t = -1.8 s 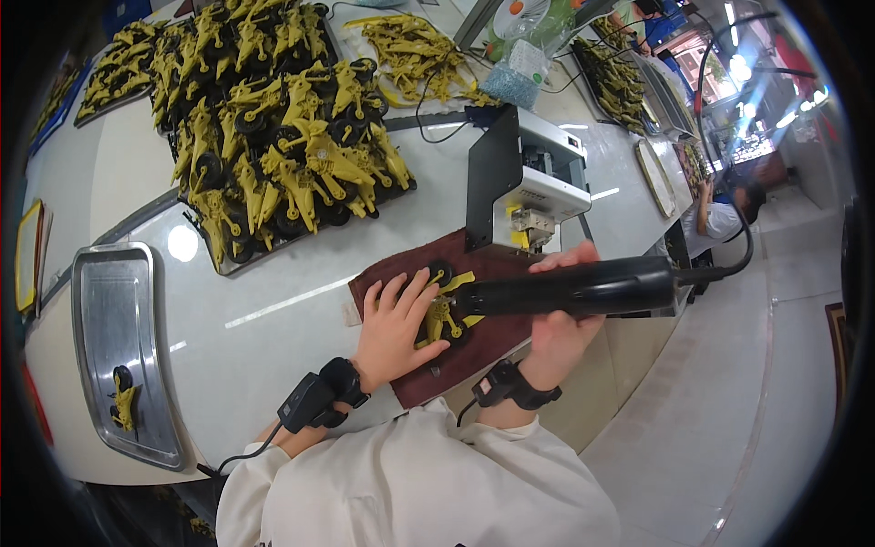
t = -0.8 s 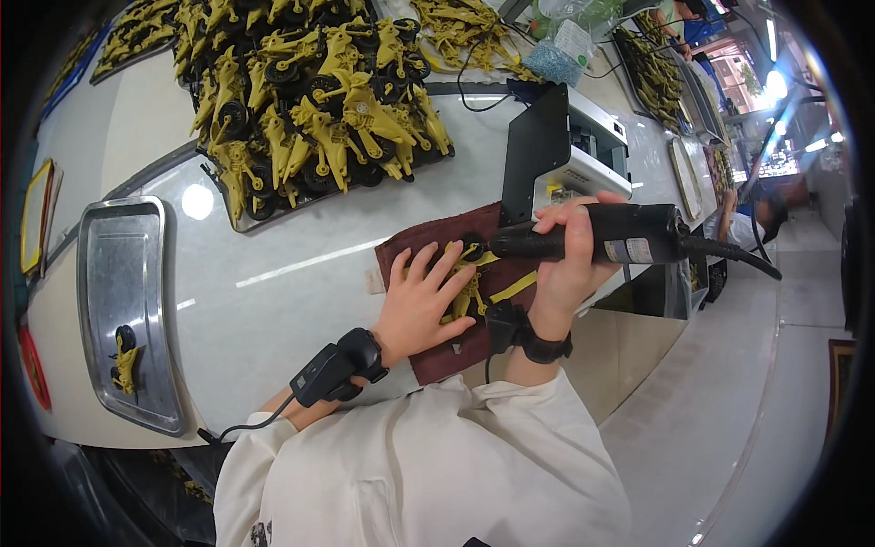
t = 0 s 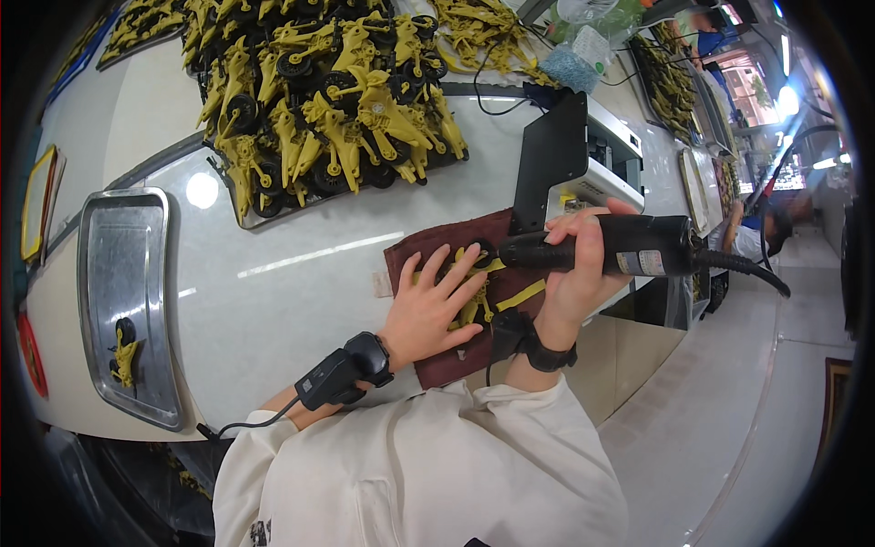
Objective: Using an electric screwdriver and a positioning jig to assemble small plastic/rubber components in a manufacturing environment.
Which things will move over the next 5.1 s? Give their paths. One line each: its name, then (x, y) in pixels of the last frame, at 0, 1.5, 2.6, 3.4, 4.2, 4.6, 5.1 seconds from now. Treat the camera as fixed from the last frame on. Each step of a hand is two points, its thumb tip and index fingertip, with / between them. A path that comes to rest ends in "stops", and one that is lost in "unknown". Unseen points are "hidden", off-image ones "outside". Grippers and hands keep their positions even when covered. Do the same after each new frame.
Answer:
black electric screwdriver: (602, 246) (585, 230) (595, 249) (596, 233) (650, 312) (607, 308) (591, 297)
yellow toy motorcycle: (472, 291) (470, 299) (480, 320) (465, 295) (473, 292) stops
left hand: (476, 327)/(484, 276) (474, 331)/(480, 273) (354, 394)/(337, 306) (475, 336)/(465, 263) (469, 333)/(467, 266) (468, 330)/(465, 267) (468, 332)/(477, 272)
right hand: (581, 222)/(612, 198) (572, 247)/(568, 178) (577, 255)/(582, 202) (574, 239)/(572, 200) (673, 321)/(660, 261) (615, 321)/(609, 257) (582, 313)/(572, 261)

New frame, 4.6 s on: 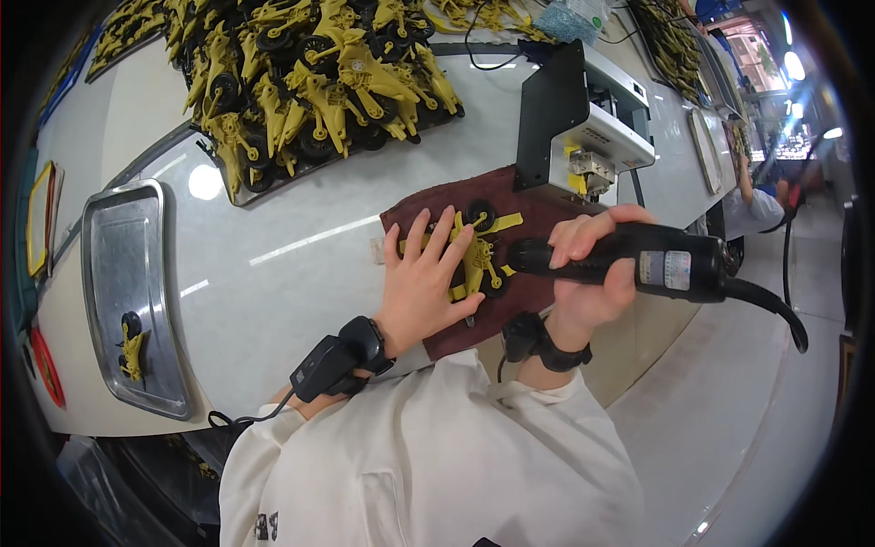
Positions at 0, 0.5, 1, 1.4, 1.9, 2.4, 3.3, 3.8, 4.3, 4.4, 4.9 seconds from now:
black electric screwdriver: (622, 260) (603, 249) (696, 186) (624, 286) (617, 299) (607, 279) (698, 193) (605, 300) (581, 339) (575, 340) (587, 317)
right hand: (633, 274)/(621, 202) (594, 265)/(580, 209) (711, 152)/(703, 140) (634, 306)/(618, 236) (618, 316)/(617, 248) (562, 281)/(607, 231) (703, 160)/(719, 157) (611, 317)/(612, 236) (551, 365)/(587, 280) (541, 365)/(565, 277) (547, 328)/(573, 265)

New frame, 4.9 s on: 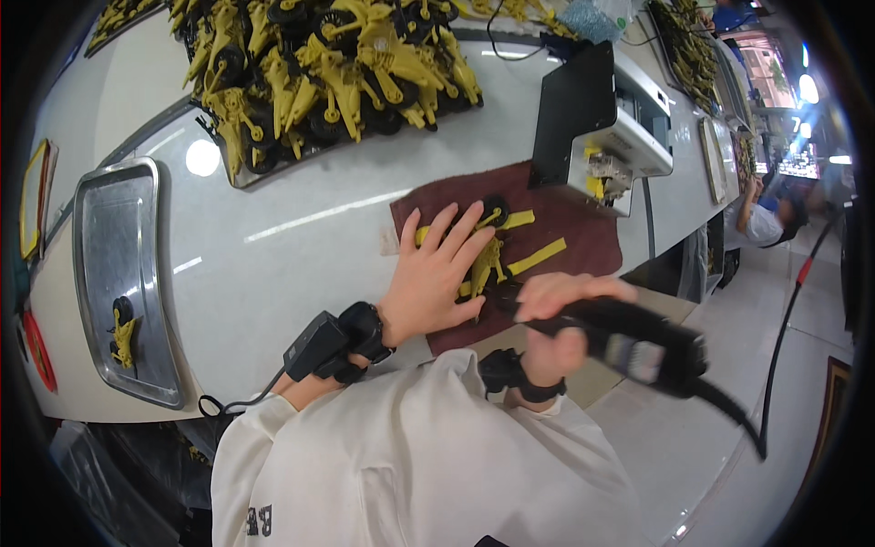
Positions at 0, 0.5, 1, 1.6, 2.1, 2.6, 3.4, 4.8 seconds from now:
black electric screwdriver: (606, 332) (698, 249) (631, 280) (607, 238) (730, 307) (699, 330) (716, 228) (684, 285)
yellow toy motorcycle: (487, 254) (490, 255) (488, 255) (489, 258) (278, 214) (98, 317) stops
yellow toy motorcycle: (387, 49) (387, 49) (387, 49) (387, 49) (387, 49) (429, 141) (476, 257) (488, 257)
left hand: (479, 299)/(489, 231) (481, 301)/(493, 233) (479, 304)/(483, 215) (479, 296)/(487, 219) (268, 266)/(210, 188) (412, 101)/(412, 16) (482, 315)/(498, 252) (485, 298)/(488, 229)
right hand: (567, 342)/(595, 278) (711, 234)/(709, 205) (620, 284)/(631, 211) (545, 225)/(574, 199) (763, 339)/(771, 273) (725, 341)/(728, 276) (704, 200)/(712, 188) (667, 263)/(691, 230)

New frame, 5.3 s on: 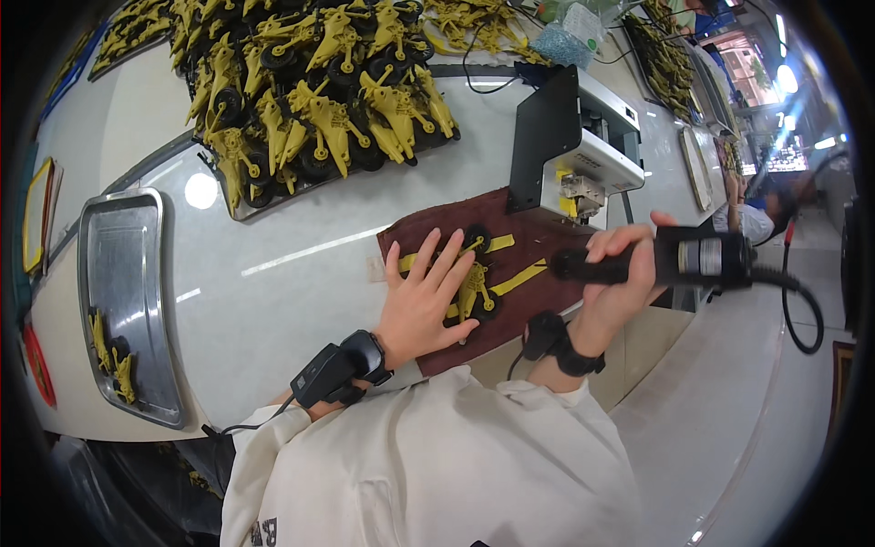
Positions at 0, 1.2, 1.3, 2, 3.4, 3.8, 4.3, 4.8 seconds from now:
black electric screwdriver: (654, 258) (606, 313) (606, 311) (609, 309) (612, 254) (584, 267) (582, 273) (597, 296)
yellow toy motorcycle: (472, 283) (466, 271) (465, 271) (470, 273) (469, 278) (463, 270) stops
left hand: (471, 322)/(470, 256) (465, 307)/(451, 288) (464, 305)/(454, 290) (457, 298)/(462, 287) (470, 324)/(467, 267) (463, 309)/(458, 280) (464, 311)/(460, 297) (451, 298)/(446, 291)
right hand: (645, 242)/(658, 209) (627, 323)/(629, 261) (626, 322)/(627, 260) (632, 317)/(628, 255) (631, 254)/(631, 198) (622, 272)/(602, 212) (616, 274)/(598, 220) (614, 311)/(605, 238)

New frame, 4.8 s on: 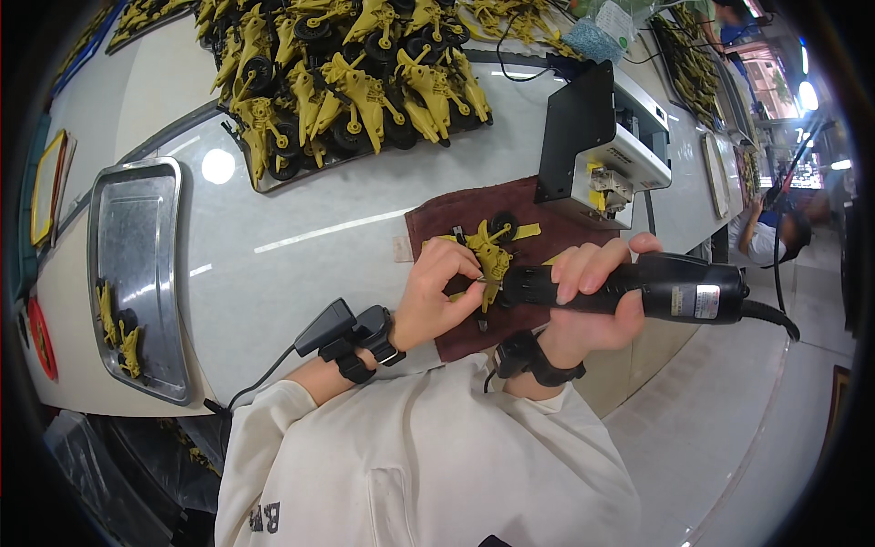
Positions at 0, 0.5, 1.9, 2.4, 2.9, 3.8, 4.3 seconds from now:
black electric screwdriver: (629, 289) (632, 293) (635, 290) (628, 281) (596, 246) (648, 320) (598, 328)
left hand: (476, 283)/(472, 275) (483, 287)/(484, 270) (477, 277)/(483, 268) (496, 308)/(496, 230) (497, 302)/(490, 235) (492, 310)/(504, 247) (489, 307)/(500, 246)
right hand: (644, 304)/(639, 232) (645, 309)/(648, 234) (657, 299)/(656, 236) (610, 284)/(631, 219) (528, 237)/(563, 203) (621, 327)/(654, 259) (547, 321)/(585, 280)

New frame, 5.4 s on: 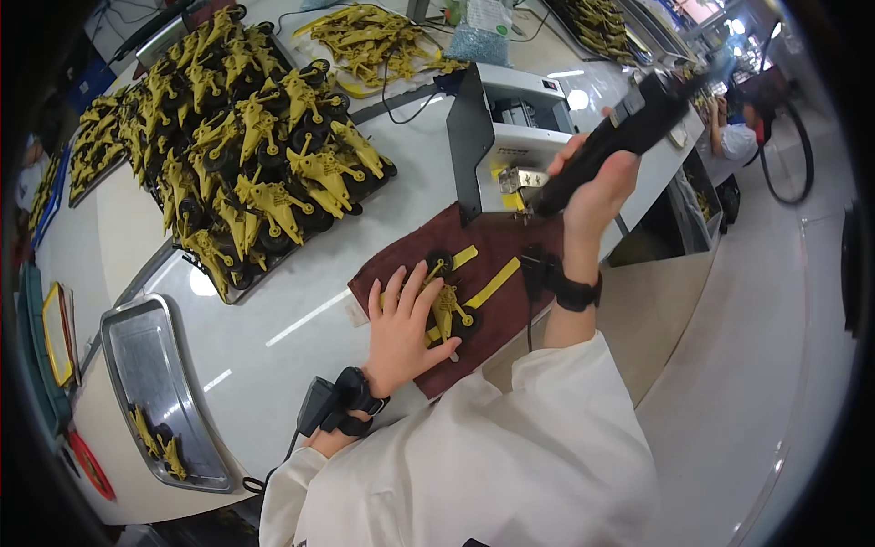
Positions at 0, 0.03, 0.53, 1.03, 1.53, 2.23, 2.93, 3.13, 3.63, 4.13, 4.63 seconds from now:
black electric screwdriver: (611, 142) (606, 154) (587, 332) (568, 313) (660, 209) (626, 162) (642, 224) (652, 179) (576, 239) (521, 196) (589, 195)
right hand: (626, 154)/(599, 123) (625, 160)/(591, 124) (615, 393)/(582, 275) (573, 366)/(537, 270) (696, 249)/(678, 159) (654, 171)/(631, 120) (695, 268)/(658, 166) (692, 199)/(659, 134) (624, 268)/(570, 176) (535, 221)/(496, 165) (636, 224)/(571, 134)

